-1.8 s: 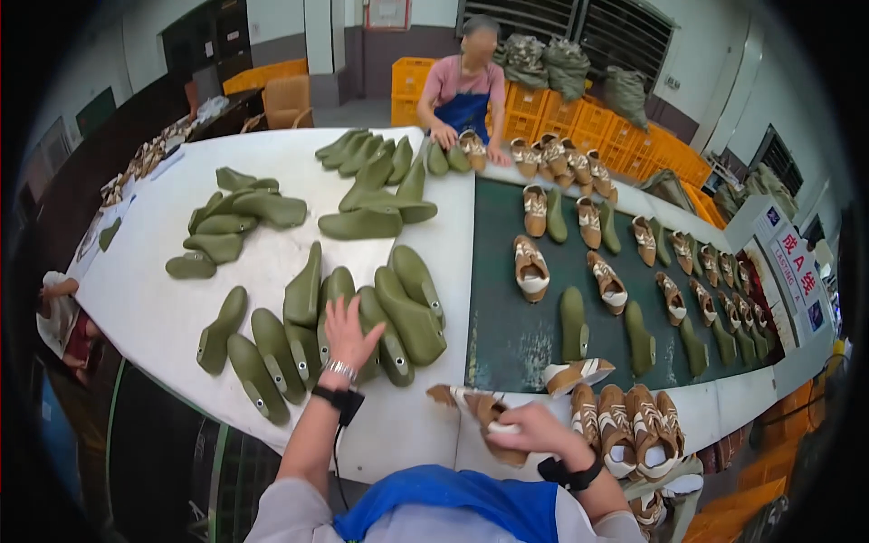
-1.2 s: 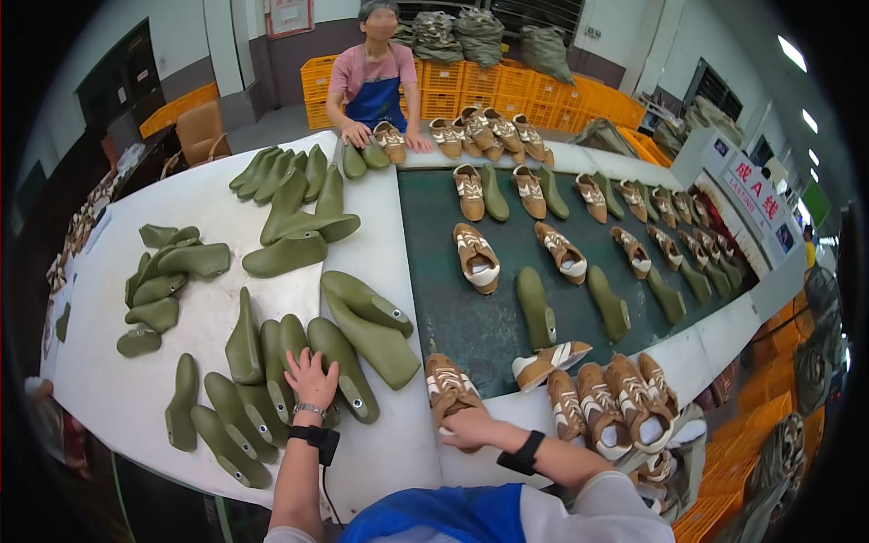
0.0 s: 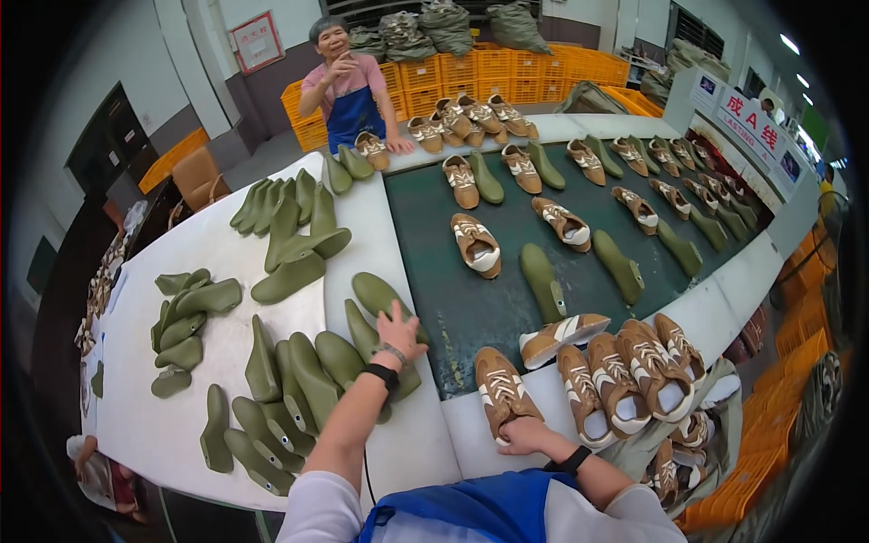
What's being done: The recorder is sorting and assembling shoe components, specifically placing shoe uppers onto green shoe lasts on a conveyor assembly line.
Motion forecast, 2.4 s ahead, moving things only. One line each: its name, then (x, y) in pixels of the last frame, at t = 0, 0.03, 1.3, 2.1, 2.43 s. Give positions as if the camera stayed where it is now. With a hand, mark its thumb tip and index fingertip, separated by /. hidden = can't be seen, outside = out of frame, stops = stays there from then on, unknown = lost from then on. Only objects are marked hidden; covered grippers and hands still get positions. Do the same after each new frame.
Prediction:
brown and white shoe upper: (505, 394) (506, 394) hidden (693, 528) (649, 443)
green shoe last: (384, 304) (391, 306) hidden (472, 316) (457, 332)
left hand: (420, 347)/(411, 322) (429, 353)/(422, 326) (543, 320)/(545, 306) (474, 334)/(471, 306) (458, 379)/(465, 356)
right hand: (501, 452)/(511, 442) (501, 453)/(511, 443) (550, 479)/(558, 450) outside (666, 494)/(662, 477)

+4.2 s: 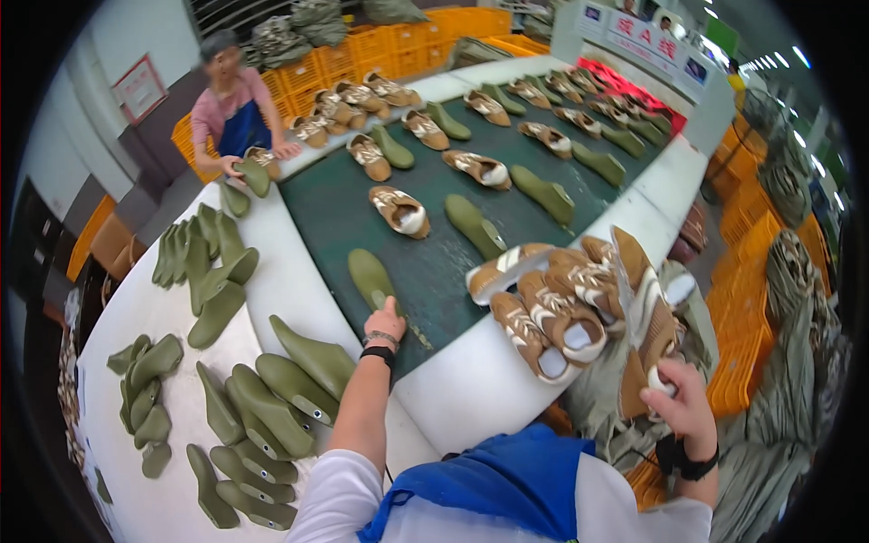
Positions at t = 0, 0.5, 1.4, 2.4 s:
brown and white shoe upper: (644, 323) (652, 321) (479, 386) (464, 400)
brown and white shoe upper: (509, 271) (523, 257) (431, 456) (429, 406)
left hand: (403, 319)/(391, 303) (485, 305)/(469, 273) (464, 436)/(450, 400) (270, 516)/(264, 523)
right hand: (643, 396)/(663, 389) (630, 420)/(651, 414) (495, 417)/(501, 406) (464, 441)/(450, 431)

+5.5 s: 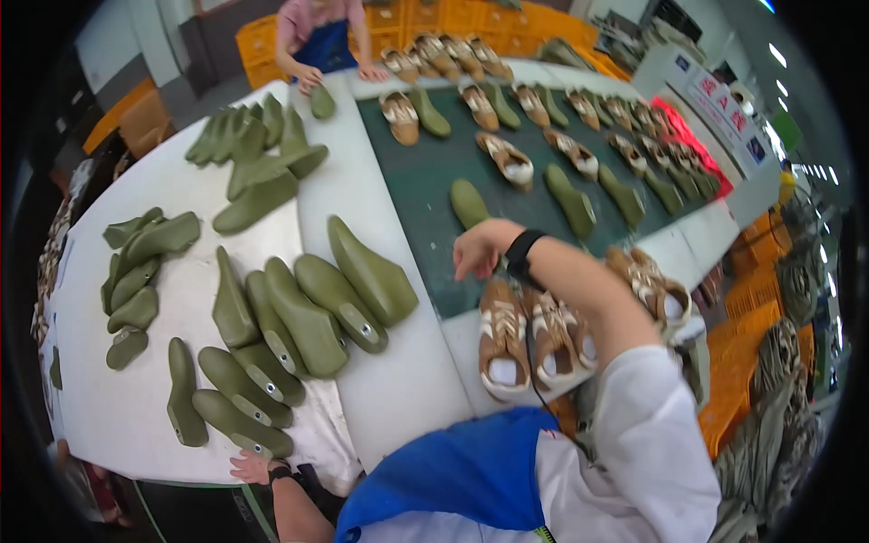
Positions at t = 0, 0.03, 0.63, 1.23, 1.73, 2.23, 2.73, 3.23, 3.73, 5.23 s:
brown and white shoe upper: (502, 339) (502, 339) (510, 320) (426, 122) (445, 181) stops
green shoe last: (372, 274) (372, 274) (372, 274) (372, 274) (372, 274) (364, 269) (375, 276) (383, 279) (401, 277) (423, 286)
green shoe last: (341, 301) (341, 301) (341, 301) (341, 301) (341, 301) (341, 301) (341, 301) (341, 301) (361, 293) (382, 285)
green shoe last: (274, 323) (274, 323) (274, 323) (274, 323) (274, 323) (274, 323) (274, 323) (274, 323) (274, 323) (306, 298)
green shoe last: (269, 373) (269, 373) (269, 373) (269, 373) (269, 373) (269, 373) (269, 373) (269, 373) (253, 345) (257, 347)
left hand: (237, 448)/(225, 452) (236, 451)/(223, 455) (239, 439)/(229, 445) (244, 449)/(234, 455) (249, 449)/(233, 459) (241, 456)/(229, 463) (245, 442)/(235, 449) (246, 443)/(235, 449) (305, 364)/(273, 338) (330, 334)/(303, 303)
right hand: (463, 283)/(472, 280) (472, 291)/(479, 287) (511, 376)/(499, 370) (470, 135)/(470, 124) (457, 218)/(455, 219) (362, 293)/(375, 249) (370, 302)/(363, 271) (363, 310)/(365, 283) (364, 310)/(373, 280) (373, 303)/(395, 274)

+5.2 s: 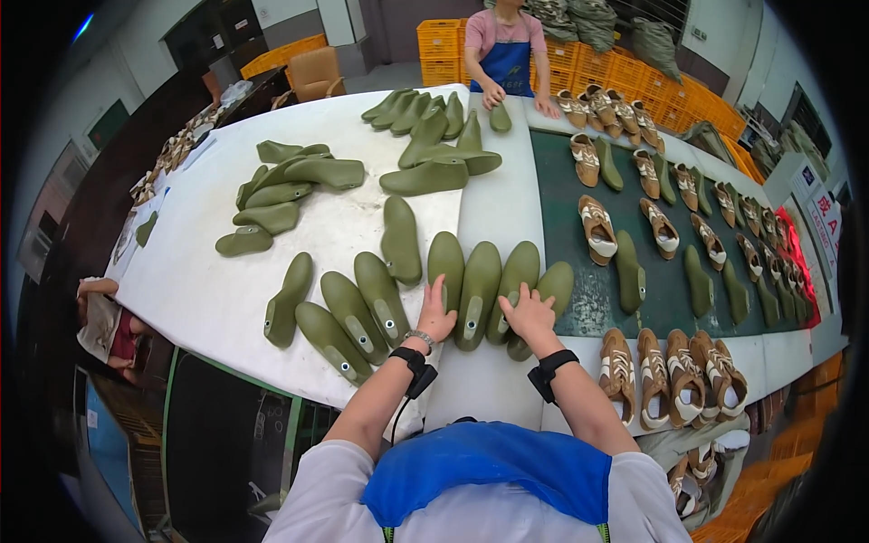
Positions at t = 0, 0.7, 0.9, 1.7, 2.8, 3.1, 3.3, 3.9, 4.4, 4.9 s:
green shoe last: (382, 296) (390, 278) (383, 287) stops
green shoe last: (333, 342) (333, 342) (333, 342) (331, 340) (343, 357) stops
green shoe last: (326, 172) (326, 172) (326, 172) (326, 172) (319, 175) (324, 182) (325, 187) (384, 220) (391, 240) (431, 279)
left hand: (452, 312)/(440, 277) (404, 279)/(385, 250) (416, 259)/(402, 236) (351, 346)/(318, 331) (357, 171)/(353, 163) (352, 181)/(359, 161) (355, 190)/(365, 168) (358, 220)/(365, 203) (394, 217)/(382, 212) (313, 216)/(306, 203)
right hand: (502, 299)/(526, 284) (505, 298)/(530, 282) (496, 300)/(520, 284) (500, 298)/(524, 280) (507, 313)/(531, 292) (513, 325)/(536, 300) (510, 326)/(535, 302) (506, 314)/(531, 293) stops

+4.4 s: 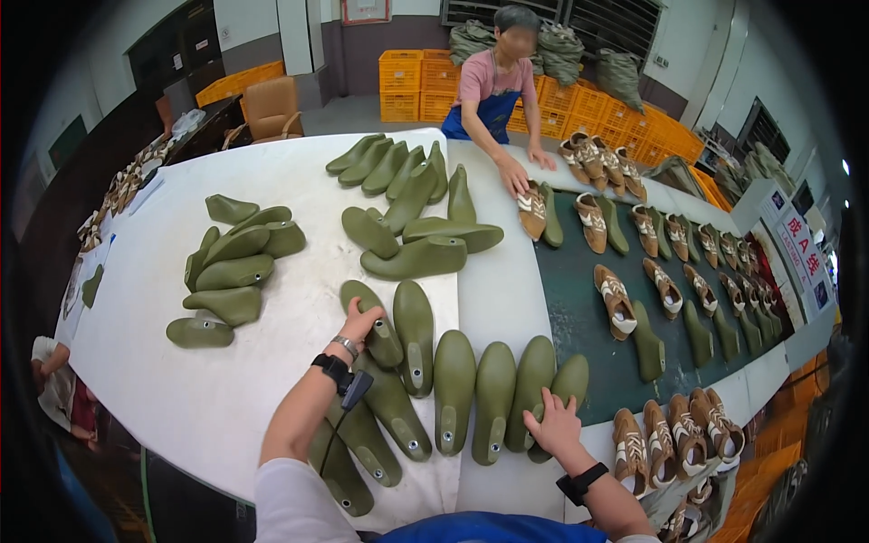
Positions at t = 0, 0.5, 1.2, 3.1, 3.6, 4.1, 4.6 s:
green shoe last: (371, 323) (403, 350) stops
green shoe last: (235, 271) (235, 271) (274, 285) (344, 339) stops
green shoe last: (225, 304) (220, 303) (220, 304) (220, 304) (233, 275) (312, 341) (312, 341)
green shoe last: (282, 239) (282, 239) (282, 239) (314, 248) (333, 255) stops
green shoe last: (262, 219) (262, 219) (262, 219) (262, 219) (262, 219) (255, 223) (247, 238)
left hand: (384, 311)/(364, 298) (277, 303)/(267, 284) (286, 300)/(291, 300) (328, 248)/(319, 236) (248, 293)/(237, 276) (259, 219)/(258, 200) (273, 251)/(266, 245)
right hand: (526, 416)/(548, 389) (533, 418)/(553, 389) (541, 420)/(557, 391) stops

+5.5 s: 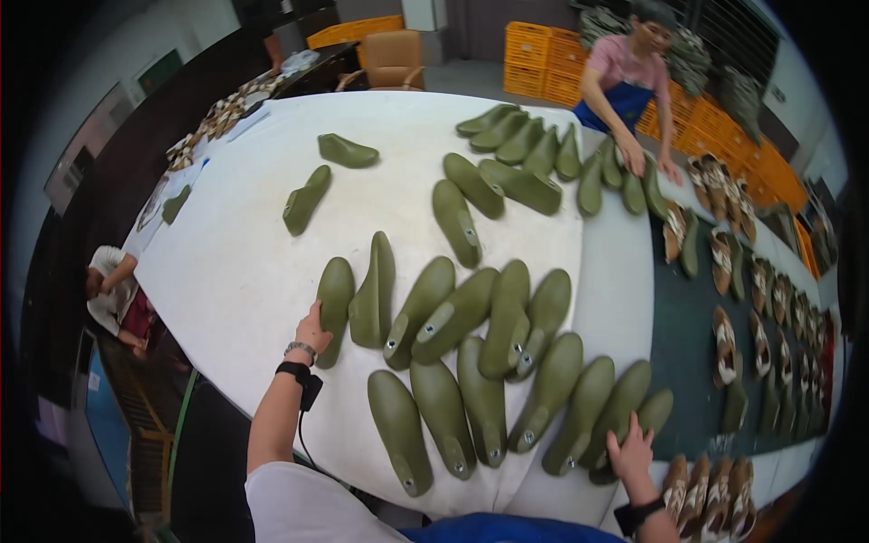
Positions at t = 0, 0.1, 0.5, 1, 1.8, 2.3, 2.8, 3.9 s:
brown and white shoe upper: (673, 489) (673, 489) (673, 489) (673, 489) (673, 489) (676, 495) (679, 502) (701, 336)
green shoe last: (648, 421) (648, 421) (646, 423) (643, 429) (699, 387) (701, 380) (702, 390) (702, 390)
green shoe last: (333, 310) (335, 339) (340, 398) stops
left hand: (329, 333)/(313, 302) (333, 359)/(317, 325) (356, 420)/(320, 387) (446, 509)/(429, 484) (488, 496)/(484, 476) (485, 500)/(485, 478) (489, 494)/(488, 474) (490, 505)/(489, 483)
right hand: (609, 439)/(637, 414) (608, 433)/(635, 410) (605, 427)/(630, 406) (613, 440)/(637, 415) (701, 395)/(704, 377) (689, 403)/(701, 382) outside/(659, 536) (628, 394)/(634, 375)

